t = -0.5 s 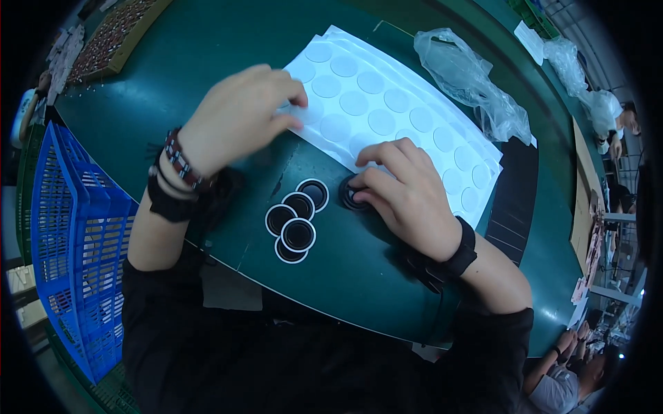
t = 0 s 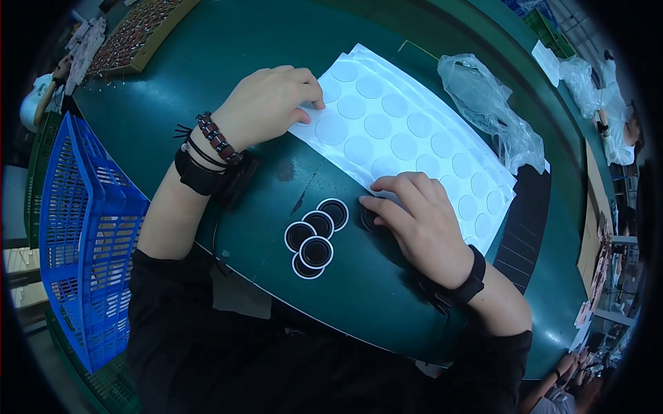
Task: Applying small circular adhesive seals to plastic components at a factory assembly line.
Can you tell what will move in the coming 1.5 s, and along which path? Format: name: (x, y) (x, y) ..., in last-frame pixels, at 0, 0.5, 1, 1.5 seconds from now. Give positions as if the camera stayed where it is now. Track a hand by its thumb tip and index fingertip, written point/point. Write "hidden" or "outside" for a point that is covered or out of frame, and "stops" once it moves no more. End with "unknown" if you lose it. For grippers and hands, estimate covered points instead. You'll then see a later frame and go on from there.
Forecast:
small round white adhesive seal: (328, 89) (328, 89) (311, 84) (314, 86)
left hand: (304, 113)/(313, 101) (299, 110)/(285, 93) (294, 113)/(279, 101) (298, 114)/(281, 103)
right hand: (385, 217)/(372, 198) (328, 82)/(316, 58) (317, 84)/(306, 60) (319, 82)/(312, 63)

